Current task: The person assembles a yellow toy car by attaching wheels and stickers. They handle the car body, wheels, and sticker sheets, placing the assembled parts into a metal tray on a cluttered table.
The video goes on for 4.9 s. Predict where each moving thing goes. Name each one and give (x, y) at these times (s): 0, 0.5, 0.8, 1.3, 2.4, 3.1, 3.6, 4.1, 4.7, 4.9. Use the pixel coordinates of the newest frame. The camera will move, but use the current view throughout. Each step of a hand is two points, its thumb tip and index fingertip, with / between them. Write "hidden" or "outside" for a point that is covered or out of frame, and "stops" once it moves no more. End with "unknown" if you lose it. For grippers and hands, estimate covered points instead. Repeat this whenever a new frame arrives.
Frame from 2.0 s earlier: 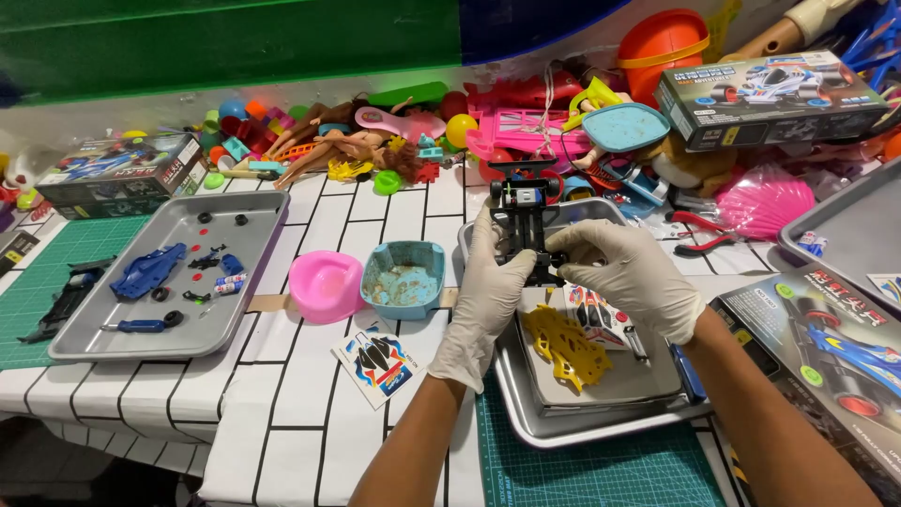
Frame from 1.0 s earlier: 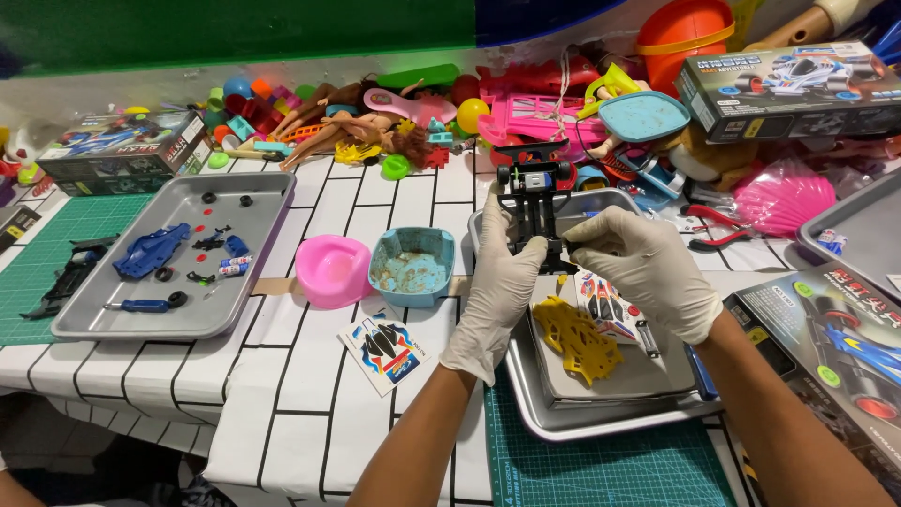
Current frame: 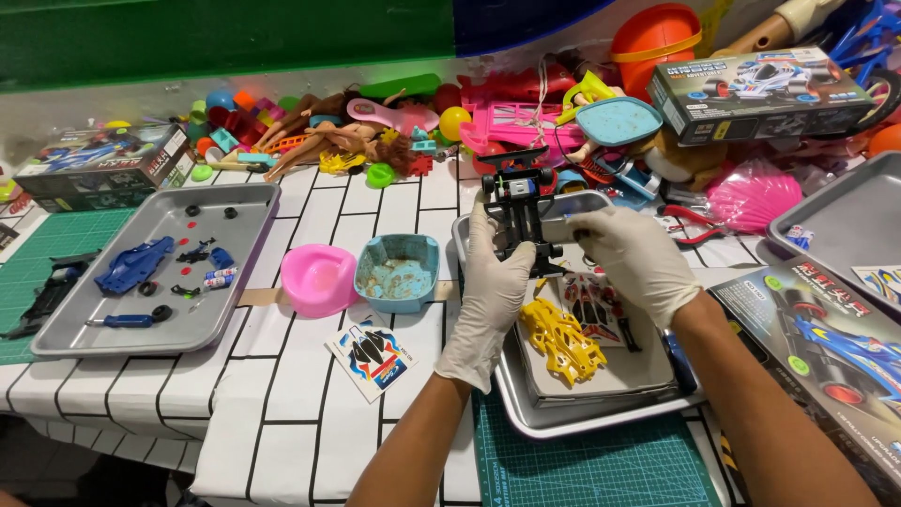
black toy car chassis: (520, 213) (511, 209) (513, 209) (518, 211) (500, 205) (517, 189) (600, 321) (598, 301) (548, 268) (542, 272)
small black wheel: (581, 234) (551, 245) (554, 244) (552, 252) (535, 236) hidden hidden hidden hidden hidden
small black wheel: hidden hidden hidden hidden hidden (596, 214) (568, 227) (607, 198) (574, 223) (568, 228)
left hand: (523, 248)/(473, 194) (522, 239)/(469, 185) (521, 242)/(470, 186) (525, 246)/(475, 186) (475, 218)/(466, 196) (492, 231)/(482, 190) (584, 268)/(570, 240) (586, 279)/(584, 270) (531, 233)/(531, 217) (549, 227)/(523, 205)
right hand: (582, 244)/(572, 226) (542, 253)/(540, 224) (545, 253)/(544, 227) (544, 256)/(544, 234) (592, 260)/(587, 256) (602, 201)/(573, 197) (570, 222)/(569, 213) (608, 199)/(600, 181) (568, 232)/(576, 191) (562, 229)/(566, 201)

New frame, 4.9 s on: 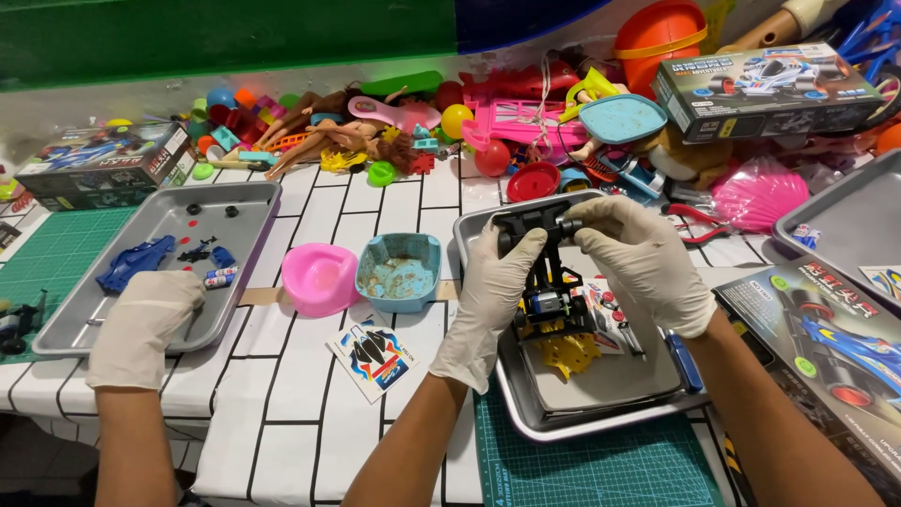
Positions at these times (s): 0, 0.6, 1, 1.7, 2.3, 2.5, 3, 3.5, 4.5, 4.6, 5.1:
black toy car chassis: (543, 272) (543, 276) (545, 281) (515, 250) (517, 253) (523, 273) (527, 271) (537, 279) (484, 218) stops
yellow car body shell: (566, 348) (566, 348) (566, 348) (548, 335) (552, 251) (505, 264) (510, 263) (517, 257) (471, 207) stops
small black wheel: (570, 227) (567, 231) (566, 233) (523, 205) hidden hidden hidden hidden hidden hidden hidden
left hand: (551, 226)/(525, 204) (546, 223)/(510, 208) (547, 228)/(513, 210) (498, 212)/(486, 205) (466, 206)/(487, 207) (482, 210)/(498, 197) (495, 214)/(516, 202) (535, 220)/(519, 207) (506, 213)/(480, 198) (507, 215)/(480, 199) (513, 221)/(484, 209)
right hand: (564, 228)/(568, 200) (556, 236)/(564, 216) (555, 238)/(563, 222) (560, 376)/(570, 309) (597, 306)/(599, 221) (554, 314)/(543, 245) (556, 309)/(546, 244) (563, 326)/(553, 244) (546, 289)/(536, 277) (554, 286)/(548, 274) (625, 329)/(629, 313)

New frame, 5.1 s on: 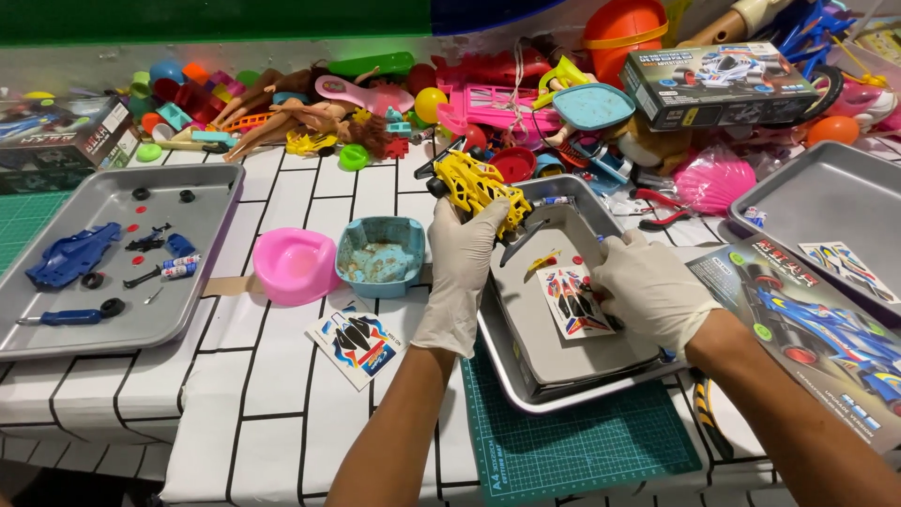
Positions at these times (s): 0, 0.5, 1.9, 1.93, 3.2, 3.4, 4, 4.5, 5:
black toy car chassis: (479, 200) (487, 202) (491, 206) (491, 204) (515, 224) (524, 230) (527, 235) (527, 236) (530, 244)
yellow car body shell: (477, 186) (487, 188) (491, 192) (491, 191) (514, 203) (519, 210) (524, 213) stops
small yellow spoiler: (541, 263) (541, 263) (549, 259) (549, 257) (553, 233) (552, 237) (552, 238) (549, 242) (547, 245)
left hand: (504, 202)/(472, 190) (515, 203)/(477, 191) (518, 209)/(480, 194) (520, 210)/(481, 195) (545, 223)/(505, 201) (554, 226)/(518, 210) (555, 224)/(525, 217) (555, 224)/(528, 217) (559, 220)/(540, 217)
right hand: (606, 308)/(609, 292) (601, 295)/(599, 279) (548, 268)/(554, 262) (551, 264)/(554, 257) (554, 234)/(557, 229) (556, 235)/(560, 231) (567, 231)/(565, 235) (560, 235)/(560, 231) (568, 237)/(556, 228)

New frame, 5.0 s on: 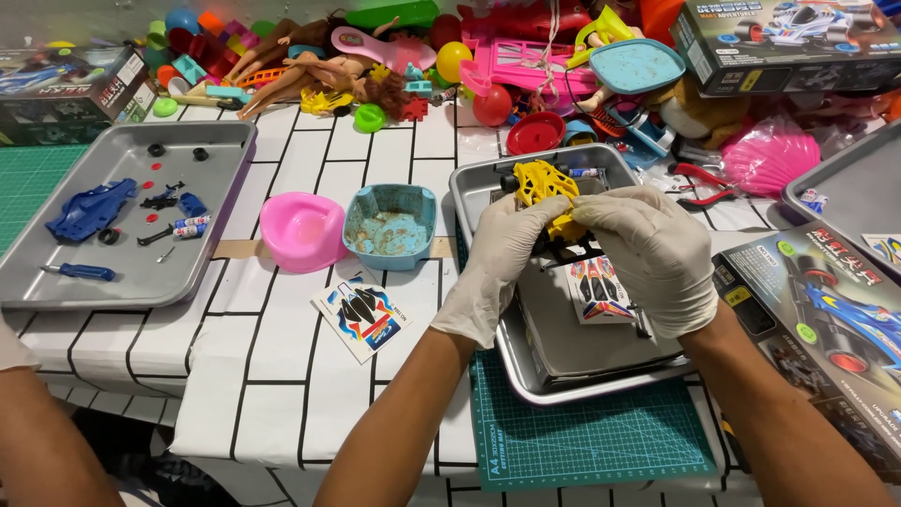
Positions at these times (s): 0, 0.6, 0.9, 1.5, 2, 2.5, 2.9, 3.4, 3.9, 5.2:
black toy car chassis: (549, 221) (549, 219) (537, 213) (547, 216) (550, 223) (550, 216) (545, 208) (538, 207) (542, 208) (495, 168)
yellow car body shell: (548, 193) (548, 191) (534, 186) (547, 191) (549, 199) (545, 191) (542, 180) (537, 182) (540, 180) (494, 153)
small yellow spoiler: (566, 225) (565, 227) (552, 218) (558, 223) (564, 229) (565, 220) (559, 220) (558, 219) (557, 224) (536, 188)
left hand: (583, 196)/(563, 192) (578, 197)/(561, 192) (558, 190)/(543, 187) (580, 191)/(560, 196) (581, 195)/(559, 210) (569, 191)/(548, 188) (573, 187)/(549, 181) (563, 185)/(539, 185) (575, 190)/(551, 186) (526, 166)/(492, 168)
right hand: (591, 217)/(578, 206) (589, 226)/(574, 212) (553, 258)/(560, 206) (570, 246)/(574, 215) (571, 261)/(578, 217) (567, 244)/(579, 202) (575, 235)/(575, 205) (570, 234)/(569, 190) (568, 237)/(565, 205) (586, 274)/(605, 249)

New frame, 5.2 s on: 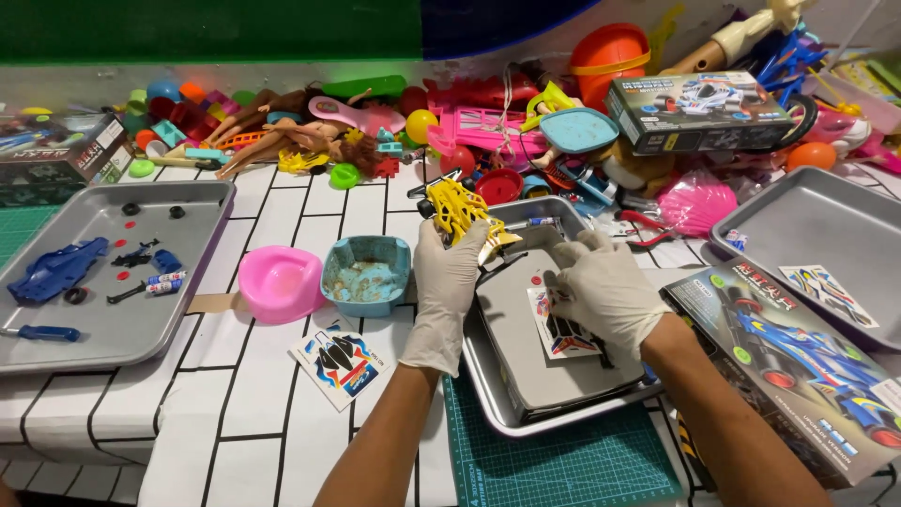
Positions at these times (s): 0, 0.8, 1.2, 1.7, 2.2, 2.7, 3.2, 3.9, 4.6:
black toy car chassis: (462, 223) (482, 230) (478, 230) (476, 231) (472, 227) (473, 225) (471, 228) (476, 225) (482, 229)
yellow car body shell: (460, 210) (480, 214) (476, 215) (472, 215) (469, 212) (469, 209) (469, 213) (474, 209) (480, 213)
small yellow spoiler: (500, 239) (518, 249) (510, 237) (516, 232) (519, 228) (518, 226) (519, 224) (524, 229) (527, 235)
red, white and black sticker sheet: (563, 323) (526, 339) stops
left hand: (490, 220)/(460, 222) (507, 225)/(478, 224) (496, 217)/(473, 213) (494, 210)/(470, 206) (498, 219)/(465, 213) (498, 214)/(463, 208) (496, 217)/(460, 212) (502, 218)/(470, 209) (505, 222)/(471, 211)
right hand: (551, 315)/(565, 292) (585, 353)/(589, 331) (587, 304)/(567, 293) (537, 254)/(523, 250) (529, 240)/(518, 241) (528, 237)/(523, 231) (516, 236)/(522, 235) (529, 234)/(534, 233) (533, 252)/(537, 241)

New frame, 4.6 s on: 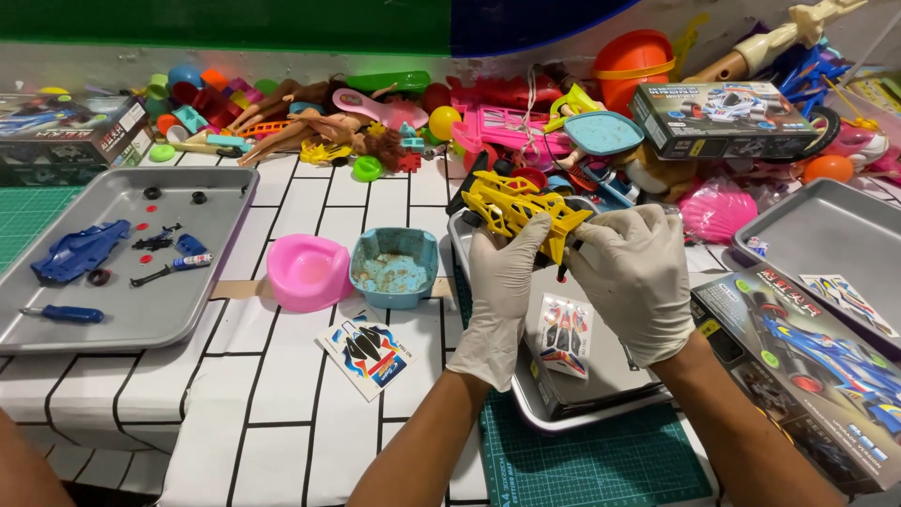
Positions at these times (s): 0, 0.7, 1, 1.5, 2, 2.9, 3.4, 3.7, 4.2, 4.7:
black toy car chassis: (520, 223) (555, 238) (538, 230) (540, 231) (540, 238) (538, 232) (543, 254) (533, 243) (484, 214) (538, 239)
yellow car body shell: (518, 207) (559, 228) (543, 218) (546, 219) (546, 223) (541, 218) (552, 231) (589, 221) (591, 290) (591, 290)
small yellow spoiler: (566, 231) (579, 279) (565, 266) (567, 266) (573, 257) (581, 251) (576, 269) (613, 253) (590, 308) (590, 308)
black plastic bar: (643, 357) (643, 357) (643, 357) (643, 357) (643, 357) (643, 357) (643, 357) (643, 357) (635, 356) (645, 269)
left hand: (547, 216)/(507, 205) (582, 259)/(545, 223) (564, 232)/(535, 224) (570, 232)/(544, 225) (555, 227)/(540, 221) (556, 228)/(535, 224) (551, 214)/(527, 203) (503, 217)/(505, 203) (474, 202)/(461, 205) (507, 214)/(504, 211)
right hand: (575, 248)/(582, 235) (610, 245)/(615, 226) (601, 337)/(612, 327) (626, 352)/(628, 344) (587, 288)/(599, 275) (598, 324)/(617, 333) (576, 267)/(573, 253) (595, 261)/(617, 242) (618, 326)/(611, 315) (649, 270)/(644, 259)

